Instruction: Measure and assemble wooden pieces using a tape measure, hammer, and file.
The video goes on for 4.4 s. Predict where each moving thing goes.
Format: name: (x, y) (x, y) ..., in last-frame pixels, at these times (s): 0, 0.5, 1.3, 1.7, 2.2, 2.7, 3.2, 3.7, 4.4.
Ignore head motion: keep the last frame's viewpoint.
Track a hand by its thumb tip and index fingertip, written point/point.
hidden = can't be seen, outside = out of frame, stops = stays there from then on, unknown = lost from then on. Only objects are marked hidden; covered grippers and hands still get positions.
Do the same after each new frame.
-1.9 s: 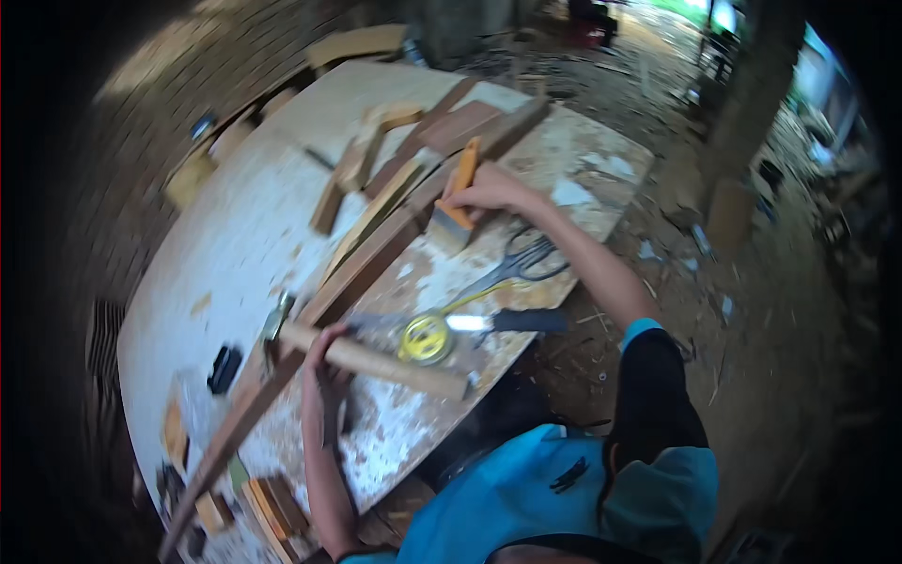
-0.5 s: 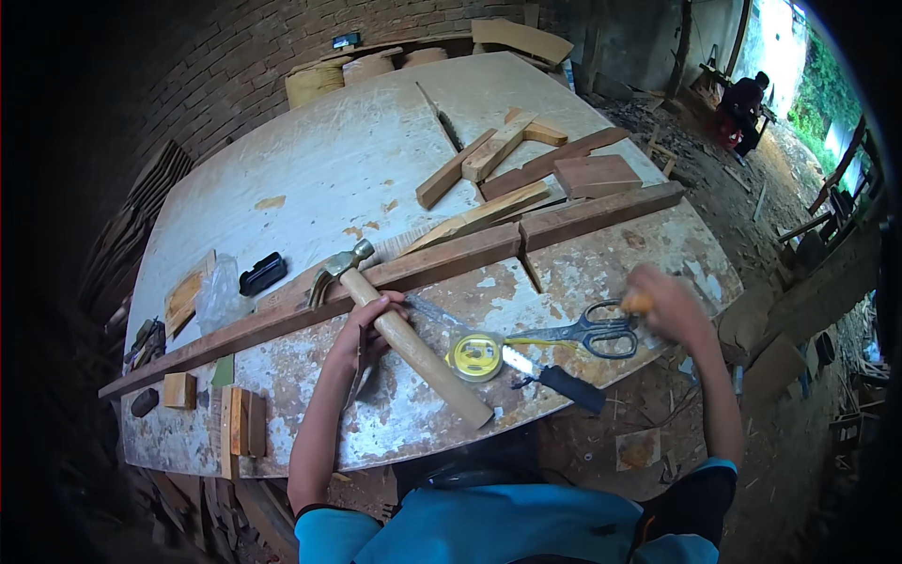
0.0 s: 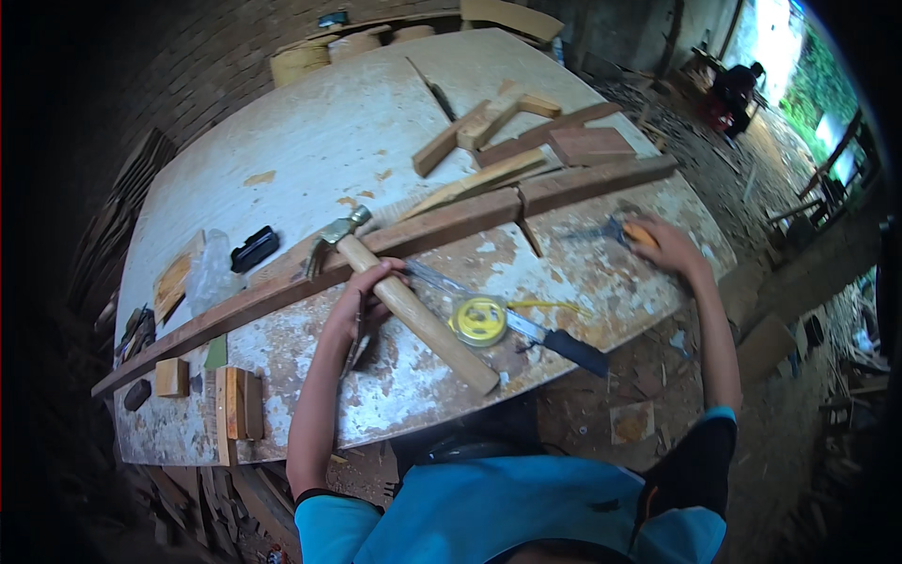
orange-handled paintbrush: (643, 235) (574, 333) (600, 291) (490, 310) (492, 316) (496, 319) (494, 319) (494, 318) (442, 383)
claw hammer with wooden handle: (403, 303) (403, 302) (404, 305) (404, 304) (402, 304) (402, 304) (400, 303) (386, 314) (378, 332)
black-handled scissors: (609, 230) (618, 206) stops
metal file with black handle: (519, 324) (519, 323) (562, 268) (576, 270) stops
green sandpaper piece with dark back: (359, 336) (358, 333) (354, 335) (356, 337) (353, 334) (352, 335) (353, 334) (348, 337) (339, 355)
left hand: (389, 261)/(400, 265) (387, 260)/(399, 265) (382, 258)/(394, 264) (385, 263)/(395, 265) (384, 264)/(393, 264) (381, 262)/(392, 263) (382, 267)/(388, 267) (372, 261)/(380, 267) (346, 296)/(365, 286)
right hand: (634, 249)/(627, 218) (553, 357)/(557, 315) (580, 300)/(585, 272) (467, 342)/(464, 284) (469, 352)/(471, 285) (469, 349)/(474, 288) (470, 349)/(475, 290) (468, 345)/(476, 286) (388, 384)/(400, 327)

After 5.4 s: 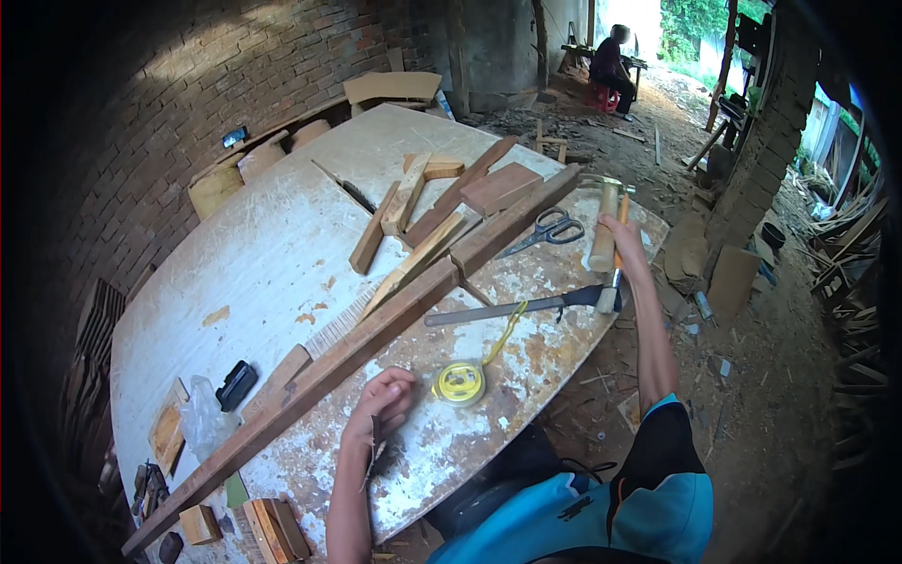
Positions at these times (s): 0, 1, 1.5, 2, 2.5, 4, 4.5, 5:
orange-handled paintbrush: (617, 257) (622, 267) (590, 264) (602, 266) (664, 310) (541, 320) (503, 335) (461, 310)
claw hammer with wooden handle: (606, 226) (586, 232) stops
yellow tape measure: (459, 382) (459, 382) (459, 382) (470, 381) (471, 379) (198, 383) (211, 387) (218, 395)
green sandpaper piece with dark back: (375, 440) (379, 411) (450, 371) (470, 377) (471, 378) (183, 411) (187, 389) (191, 393)
left hand: (399, 384)/(410, 379) (351, 347)/(373, 358) (450, 305)/(447, 318) (491, 402)/(477, 338) (478, 400)/(482, 342) (182, 398)/(149, 328) (202, 404)/(163, 324) (210, 416)/(167, 327)
right hand: (600, 215)/(598, 222) (610, 238)/(605, 250) (578, 266)/(585, 279) (584, 264)/(578, 270) (645, 304)/(642, 283) (545, 323)/(544, 302) (487, 339)/(478, 322) (452, 319)/(447, 301)

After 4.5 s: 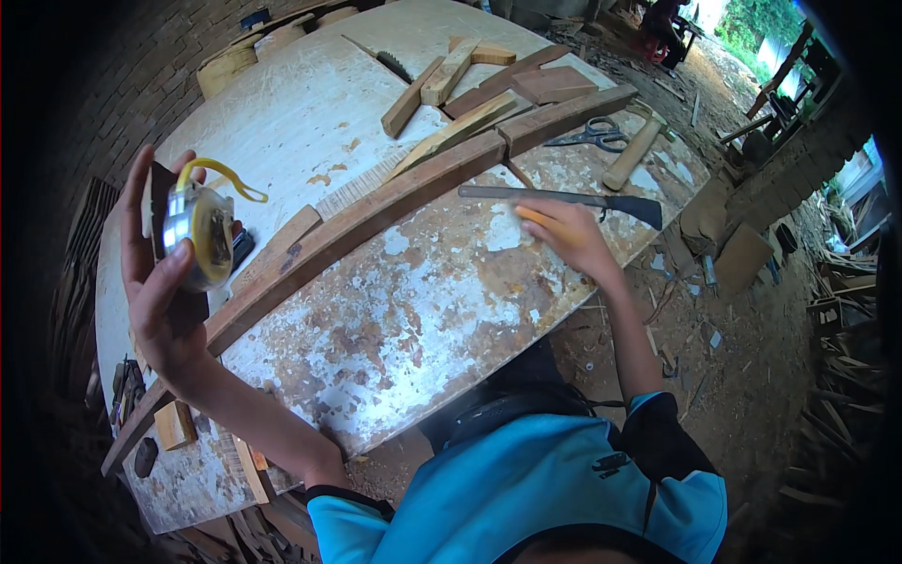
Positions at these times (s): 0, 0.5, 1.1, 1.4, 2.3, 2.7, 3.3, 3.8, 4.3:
orange-handled paintbrush: (544, 223) (502, 188) (453, 189) (449, 192) (394, 278) (374, 258) (343, 301) (292, 325) (290, 387)
yellow tape measure: (199, 237) (203, 244) (206, 239) (208, 237) (349, 215) (345, 215) (344, 219) stops
green sandpaper piece with dark back: (166, 233) (170, 236) (167, 224) (170, 219) (343, 218) (329, 217) (327, 221) (340, 210) (336, 215)
left hand: (182, 247)/(152, 154) (190, 262)/(156, 156) (192, 263)/(156, 160) (194, 255)/(157, 154) (347, 242)/(352, 184) (345, 254)/(329, 192) (339, 260)/(333, 198) (352, 258)/(344, 192) (353, 258)/(346, 192)
right hand: (527, 224)/(519, 204) (491, 196)/(488, 176) (454, 214)/(444, 198) (443, 208)/(434, 189) (398, 267)/(372, 261) (378, 287)/(362, 275) (350, 300)/(321, 305) (303, 328)/(283, 336) (324, 385)/(304, 398)

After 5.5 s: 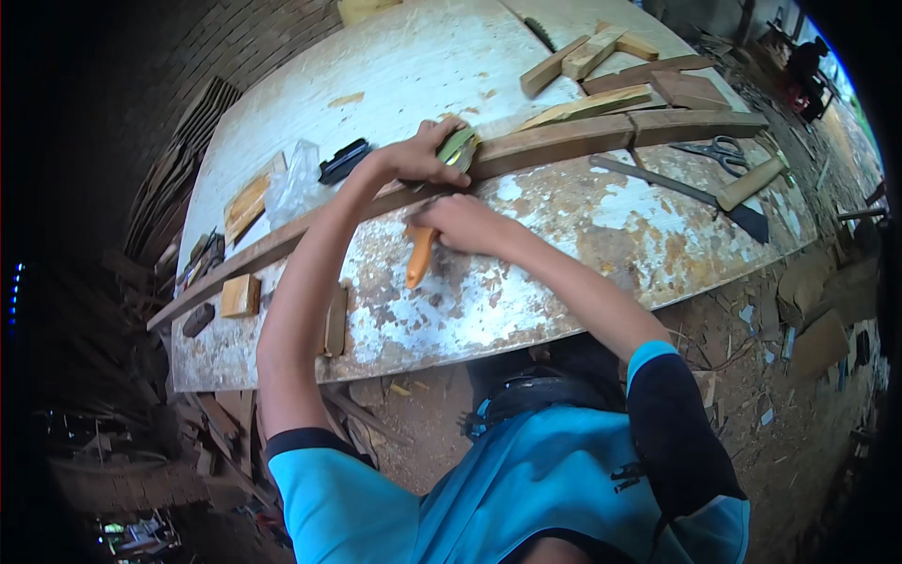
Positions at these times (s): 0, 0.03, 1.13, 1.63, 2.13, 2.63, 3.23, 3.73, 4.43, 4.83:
orange-handled paintbrush: (420, 247) (422, 243) (696, 200) (735, 280) (603, 247) (519, 280) (400, 341) (469, 233) (453, 243) (433, 285)
green sandpaper piece with dark back: (452, 145) (453, 146) (449, 146) (446, 148) (440, 151) (441, 150) (435, 151) (436, 151) (437, 150) (443, 149)
left hand: (465, 186)/(466, 127) (465, 186)/(467, 127) (460, 184)/(462, 129) (459, 183)/(456, 130) (453, 185)/(453, 134) stops
right hand: (438, 239)/(413, 234) (440, 245)/(415, 242) (663, 226)/(651, 200) (714, 314)/(710, 298) (614, 244)/(595, 214) (539, 280)/(516, 268) (431, 347)/(416, 345) (492, 223)/(481, 217) (468, 257)/(456, 252) (440, 309)/(428, 292)

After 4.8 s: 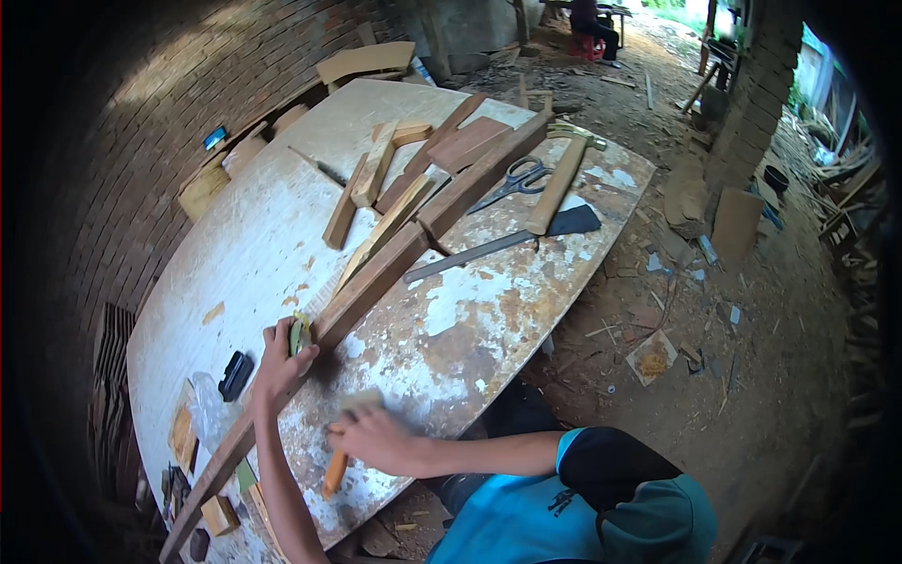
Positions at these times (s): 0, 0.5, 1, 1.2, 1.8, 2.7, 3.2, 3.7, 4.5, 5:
orange-handled paintbrush: (341, 451) (374, 493) (349, 477) (345, 469) (373, 442) (351, 383) (338, 367) (357, 379) stops
yellow tape measure: (302, 334) (316, 332) (320, 334) (307, 320) (263, 314) (263, 340) stops
green sandpaper piece with dark back: (295, 336) (310, 337) (314, 334) (300, 322) (257, 316) (249, 348) stops
left hand: (314, 351)/(294, 322) (322, 359)/(309, 323) (324, 359)/(307, 320) (313, 345)/(297, 310) (273, 328)/(256, 307) (251, 347)/(242, 339) outside unknown
right hand: (357, 465)/(340, 458) (386, 489)/(372, 492) (365, 476)/(345, 470) (356, 463)/(342, 455) (375, 464)/(363, 458) (355, 380)/(333, 383) (354, 369)/(333, 369) (361, 368)/(339, 373) stops

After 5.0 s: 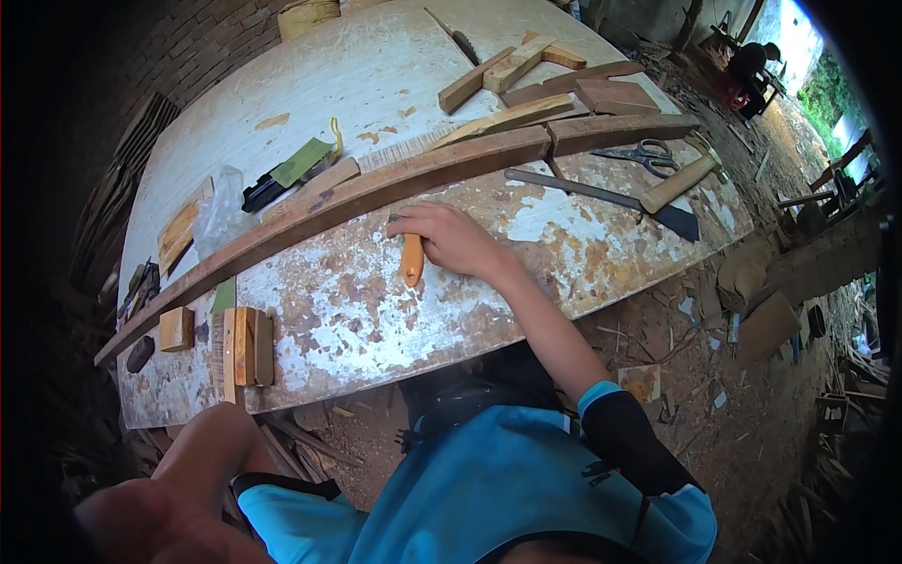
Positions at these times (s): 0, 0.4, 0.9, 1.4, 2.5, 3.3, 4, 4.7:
orange-handled paintbrush: (411, 250) (410, 251) (411, 255) (413, 257) (424, 207) (349, 268) (296, 330) (331, 323)
stack of short wooden pieces: (248, 348) (248, 348) (248, 348) (248, 348) (248, 348) (248, 348) (249, 325) (222, 333)
left hand: outside outside outside outside (395, 181)/(402, 160) (351, 197)/(343, 181) (267, 338)/(224, 310) (188, 316)/(164, 304)
right hand: (420, 237)/(396, 230) (420, 237)/(395, 231) (422, 239)/(395, 235) (423, 240)/(396, 238) (426, 217)/(406, 193) (366, 268)/(336, 262) (292, 328)/(275, 339) (333, 345)/(321, 338)

